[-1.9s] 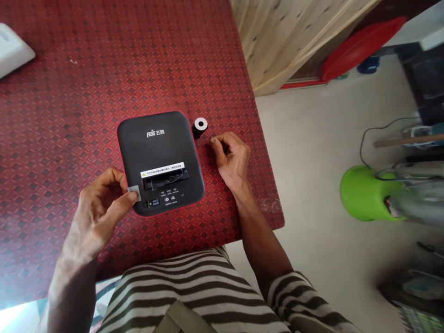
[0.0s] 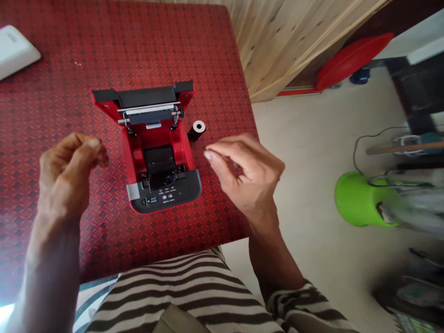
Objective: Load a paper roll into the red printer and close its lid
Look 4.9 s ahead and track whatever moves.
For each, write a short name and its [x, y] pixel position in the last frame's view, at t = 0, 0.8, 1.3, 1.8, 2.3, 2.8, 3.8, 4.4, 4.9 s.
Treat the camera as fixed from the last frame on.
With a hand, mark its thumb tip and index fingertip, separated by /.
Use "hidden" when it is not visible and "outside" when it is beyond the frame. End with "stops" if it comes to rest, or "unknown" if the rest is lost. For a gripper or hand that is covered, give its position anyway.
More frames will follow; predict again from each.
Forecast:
black paper roll with white ends: [197, 130] [197, 130] [197, 130] [197, 130] [197, 130] [220, 117] [153, 158] [150, 160] [159, 157]
black paper roll with white ends: [159, 157] [150, 158] [216, 147] [203, 154] stops
left hand: [98, 142]/[102, 154] [117, 112]/[119, 130] [123, 116]/[124, 129] [127, 117]/[123, 132] [126, 116]/[122, 131] [127, 117]/[125, 131] [125, 118]/[122, 133] [127, 118]/[124, 133] [117, 110]/[121, 126]
right hand: [208, 152]/[201, 156] [153, 154]/[154, 159] [209, 164]/[214, 142] [200, 163]/[201, 149] [213, 141]/[211, 128] [211, 132]/[211, 117] [158, 151]/[154, 153] [154, 162]/[153, 161] [180, 185]/[169, 185]

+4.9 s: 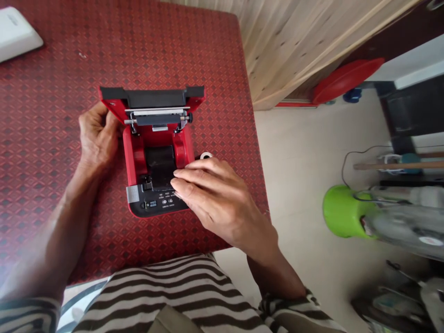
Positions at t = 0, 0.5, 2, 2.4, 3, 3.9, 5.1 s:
right hand: [182, 190]/[170, 189] [184, 203]/[176, 193] [234, 156]/[224, 164] [220, 145]/[222, 162] [219, 145]/[222, 162] [219, 145]/[224, 163] [162, 162]/[158, 156]

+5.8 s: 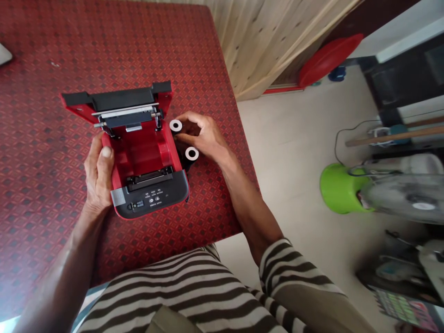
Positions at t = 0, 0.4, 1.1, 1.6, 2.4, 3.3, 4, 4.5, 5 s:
black paper roll with white ends: [190, 156] [190, 156] [211, 153] [138, 163] [138, 161] [146, 161] stops
right hand: [172, 139]/[172, 129] [198, 144]/[191, 139] [204, 172]/[187, 136] [143, 162]/[136, 163] [143, 155]/[138, 160] [155, 185]/[138, 192] [169, 204]/[162, 191] [163, 213]/[159, 198] [163, 214]/[159, 197]

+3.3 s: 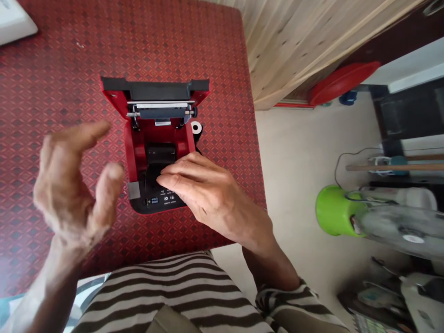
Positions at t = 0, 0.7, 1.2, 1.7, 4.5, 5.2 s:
right hand: [176, 183]/[155, 187] [185, 204]/[181, 190] [178, 212]/[175, 196] [176, 213]/[176, 195] [211, 174]/[190, 155] [211, 174]/[193, 157]

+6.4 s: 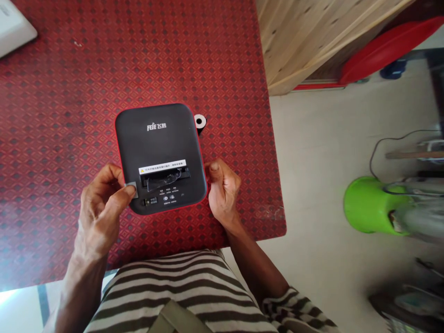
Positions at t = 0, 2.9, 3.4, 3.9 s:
right hand: [213, 165]/[200, 178] [206, 171]/[202, 159] [198, 138]/[195, 120] [224, 166]/[210, 130]

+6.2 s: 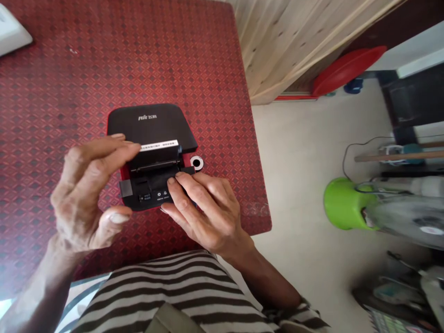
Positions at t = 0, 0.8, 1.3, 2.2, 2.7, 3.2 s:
left hand: [126, 212]/[130, 148] [157, 209]/[154, 169] [102, 189]/[93, 166] [129, 184]/[119, 176] unknown
right hand: [164, 204]/[169, 182] [172, 202]/[177, 184] [222, 166]/[215, 161] [204, 157]/[194, 156] [198, 155]/[188, 153] [197, 158]/[184, 158]

